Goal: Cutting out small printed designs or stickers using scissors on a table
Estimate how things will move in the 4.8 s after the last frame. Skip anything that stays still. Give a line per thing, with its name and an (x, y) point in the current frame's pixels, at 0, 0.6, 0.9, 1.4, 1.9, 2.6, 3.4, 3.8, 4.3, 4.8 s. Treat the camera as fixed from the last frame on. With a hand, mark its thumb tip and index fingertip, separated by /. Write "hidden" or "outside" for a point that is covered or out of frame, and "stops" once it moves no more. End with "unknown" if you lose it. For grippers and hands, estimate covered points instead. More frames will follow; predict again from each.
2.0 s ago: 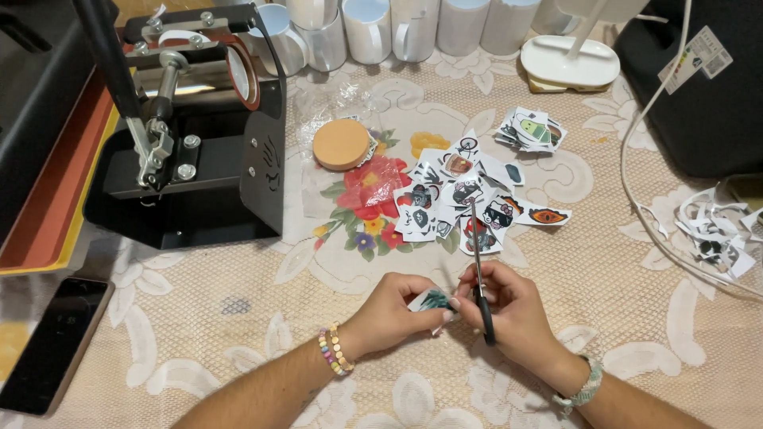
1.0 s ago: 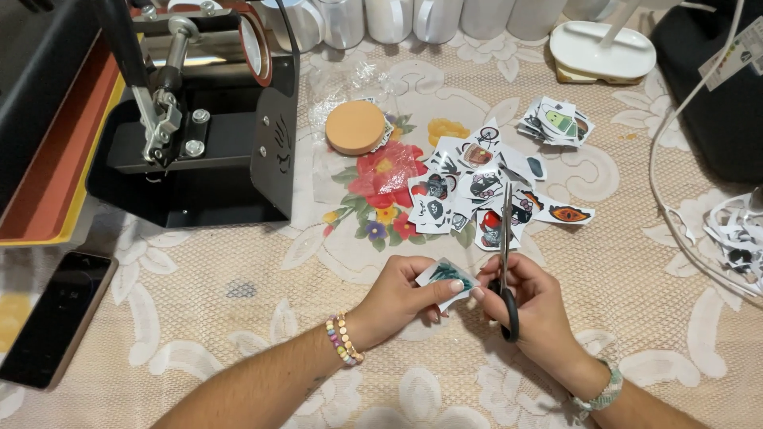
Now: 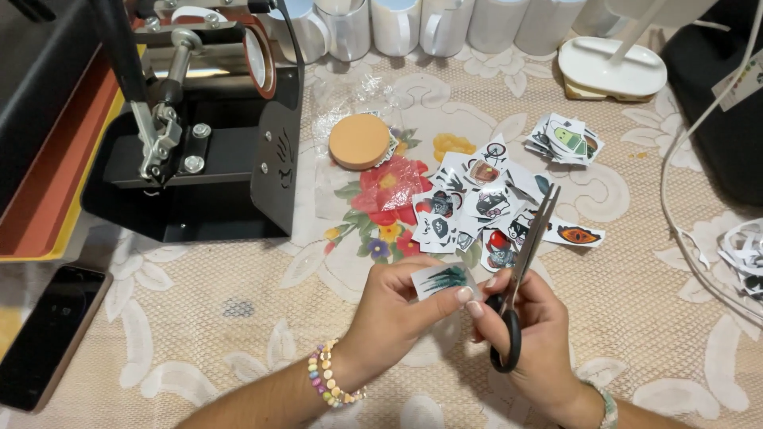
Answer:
black-handled scissors: (513, 286) (479, 346) (482, 348) (483, 341) (482, 341) (486, 340) (482, 345) (482, 349) (481, 343) (485, 348)
green pine forest sticker: (445, 282) (441, 286) (447, 303) (447, 301) (444, 298) (450, 303) (444, 306) (445, 311) (446, 309) (453, 315)
left hand: (469, 293)/(465, 292) (460, 301)/(450, 309) (471, 318)/(462, 330) (472, 316)/(459, 339) (473, 314)/(462, 334) (479, 319)/(467, 343) (467, 323)/(452, 331) (468, 330)/(455, 338) (467, 326)/(449, 337) (460, 309)/(464, 308)
right hand: (471, 305)/(490, 292) (444, 388)/(466, 367) (443, 383)/(460, 372) (444, 379)/(466, 363) (443, 372)/(471, 369) (448, 369)/(476, 364) (454, 378)/(478, 377) (453, 381)/(475, 380) (453, 378)/(478, 378) (455, 374)/(476, 373)

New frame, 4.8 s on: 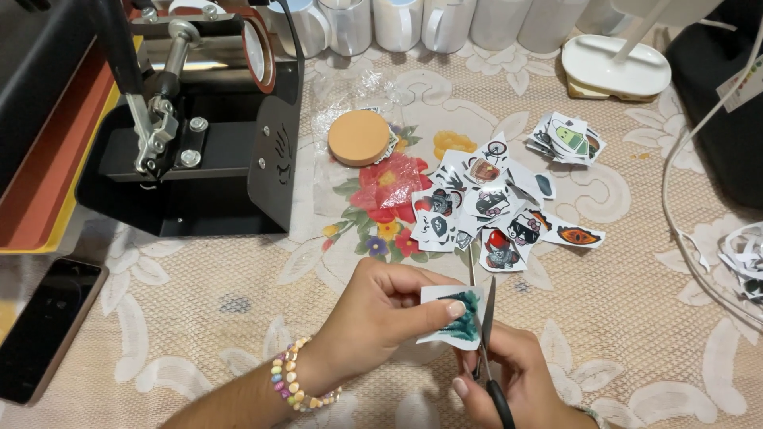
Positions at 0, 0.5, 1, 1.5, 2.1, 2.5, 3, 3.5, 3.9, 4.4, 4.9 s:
green pine forest sticker: (453, 316) (454, 318) (451, 320) (454, 323) (458, 323) (455, 324) (453, 331) (453, 334) (454, 336) (460, 337) (467, 341)
left hand: (460, 310)/(464, 309) (463, 311)/(461, 320) (458, 314)/(461, 312) (463, 318)/(467, 312) (466, 318)/(466, 314) (461, 318)/(462, 319) (463, 323)/(462, 326) (463, 329)/(460, 329) (463, 330)/(460, 333) (468, 336)/(464, 333) (467, 343)/(462, 338)
right hand: (454, 375)/(475, 374) (453, 379)/(474, 374) (452, 379)/(472, 381) (455, 377)/(475, 376) (459, 374)/(476, 376) (457, 372)/(477, 376) (460, 372)/(462, 364) (460, 374)/(464, 367) (462, 374)/(459, 360) stops

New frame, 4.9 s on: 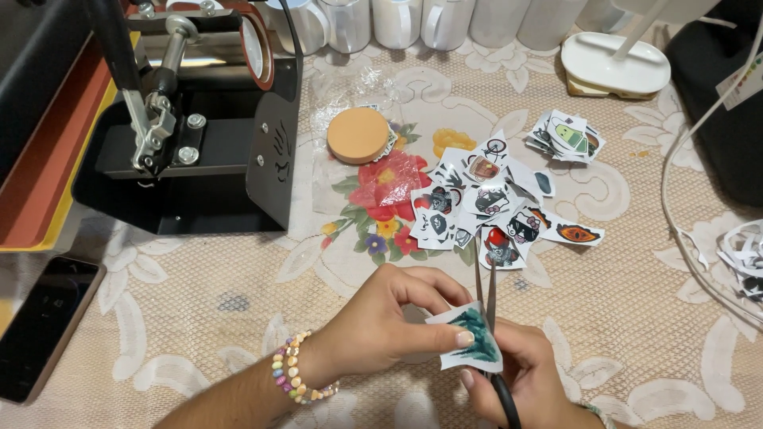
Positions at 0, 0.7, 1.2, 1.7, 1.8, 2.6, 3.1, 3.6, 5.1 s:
green pine forest sticker: (466, 337) (461, 330) (455, 322) (447, 306) (445, 305) (444, 309) (444, 309) (457, 322) (443, 296)
left hand: (467, 339)/(461, 334) (466, 332)/(462, 329) (462, 319)/(458, 319) (454, 300)/(445, 311) (454, 297)/(450, 304) (458, 305)/(459, 304) (458, 307)/(459, 305) (465, 322)/(459, 324) (458, 296)/(458, 290)
right hand: (462, 368)/(458, 354) (464, 365)/(459, 346) (462, 363)/(477, 367) (459, 363)/(477, 370) (458, 364)/(476, 371) (452, 376)/(474, 377) (452, 375)/(474, 377) (462, 371)/(483, 374) (455, 376)/(475, 381)

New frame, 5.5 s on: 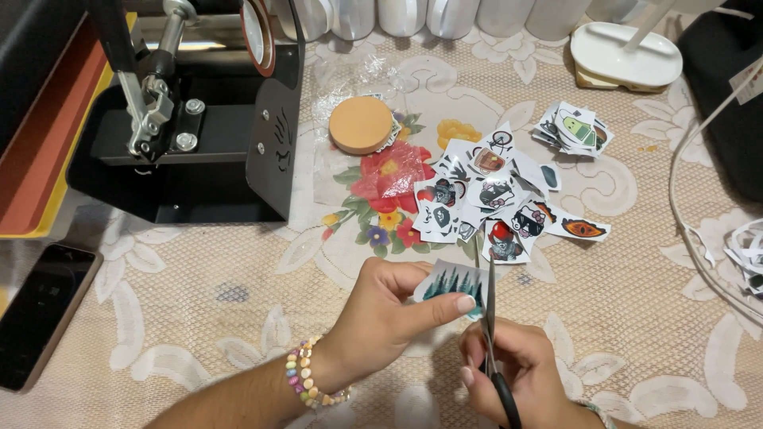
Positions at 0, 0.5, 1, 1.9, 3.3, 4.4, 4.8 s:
black-handled scissors: (490, 338) (490, 340) (492, 340) (490, 334) (493, 338) (491, 320) (492, 328)
green pine forest sticker: (455, 291) (455, 294) (461, 299) (454, 292) (459, 307) (463, 298) (463, 309)
left hand: (472, 303)/(408, 322) (471, 307)/(435, 327) (476, 310)/(429, 332) (467, 292)/(391, 307) (477, 311)/(470, 331) (475, 303)/(458, 321) (477, 314)/(466, 330)
right hand: (460, 366)/(481, 371) (459, 368)/(480, 371) (463, 370)/(482, 369) (459, 363)/(481, 368) (462, 364)/(480, 366) (464, 348)/(480, 357) (465, 353)/(481, 358)

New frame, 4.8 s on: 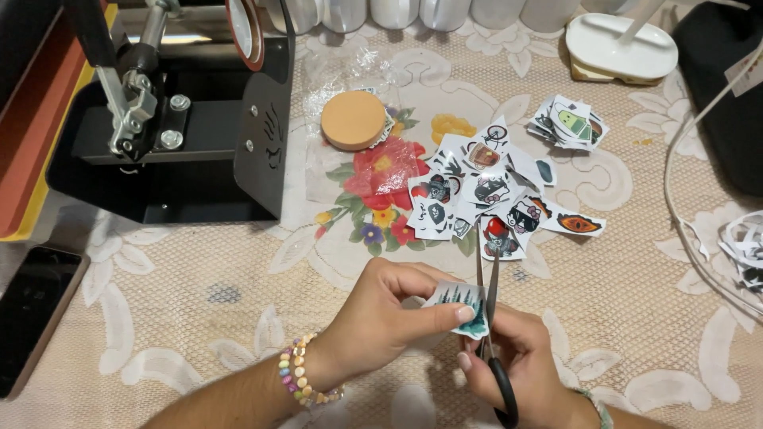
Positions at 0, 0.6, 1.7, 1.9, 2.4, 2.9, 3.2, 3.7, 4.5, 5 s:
green pine forest sticker: (458, 309) (460, 311) (450, 293) (450, 295) (459, 310) (465, 314) (458, 307) (448, 289) (449, 281) (460, 288)
left hand: (472, 313)/(461, 329) (473, 318)/(459, 328) (462, 295)/(459, 300) (462, 296)/(459, 302) (470, 313)/(467, 313) (474, 321)/(457, 326) (470, 312)/(466, 312) (459, 290)/(458, 295) (455, 300)/(454, 312) (464, 311)/(463, 319)
right hand: (460, 352)/(477, 356) (461, 351)/(463, 340) (460, 351)/(478, 358) (459, 352)/(478, 359) (465, 354)/(483, 358) (464, 349)/(472, 351) (463, 348)/(479, 357) (461, 349)/(480, 356) (457, 353)/(473, 360) (462, 356)/(479, 358)

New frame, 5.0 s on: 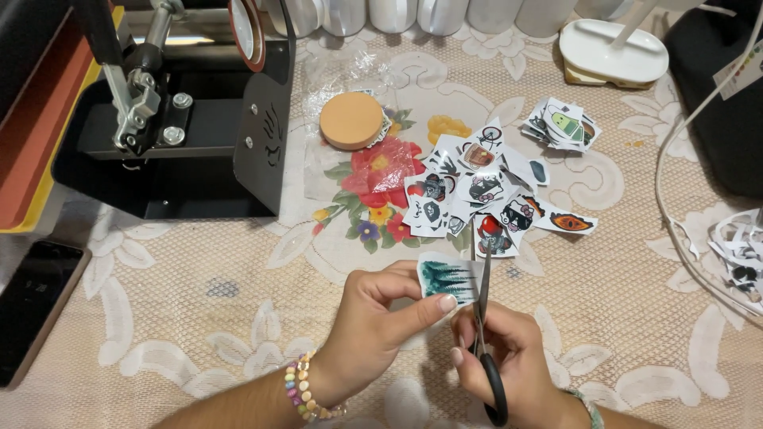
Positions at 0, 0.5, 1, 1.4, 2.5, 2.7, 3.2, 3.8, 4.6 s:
green pine forest sticker: (449, 280) (456, 275) (470, 273) (468, 275) (476, 289) (478, 290) (480, 290) (473, 286) (456, 286)
left hand: (454, 302)/(453, 310) (454, 296)/(450, 297) (453, 280)/(445, 278) (450, 291)/(443, 282) (459, 290)/(449, 284) (460, 292)/(450, 288) (462, 291)/(453, 287) (457, 295)/(449, 293) (455, 331)/(435, 302)
right hand: (453, 347)/(470, 350) (452, 349)/(472, 352) (448, 355)/(469, 360) (447, 358)/(468, 364) (443, 363)/(465, 365) (444, 362)/(461, 362) (446, 361)/(465, 361) stops

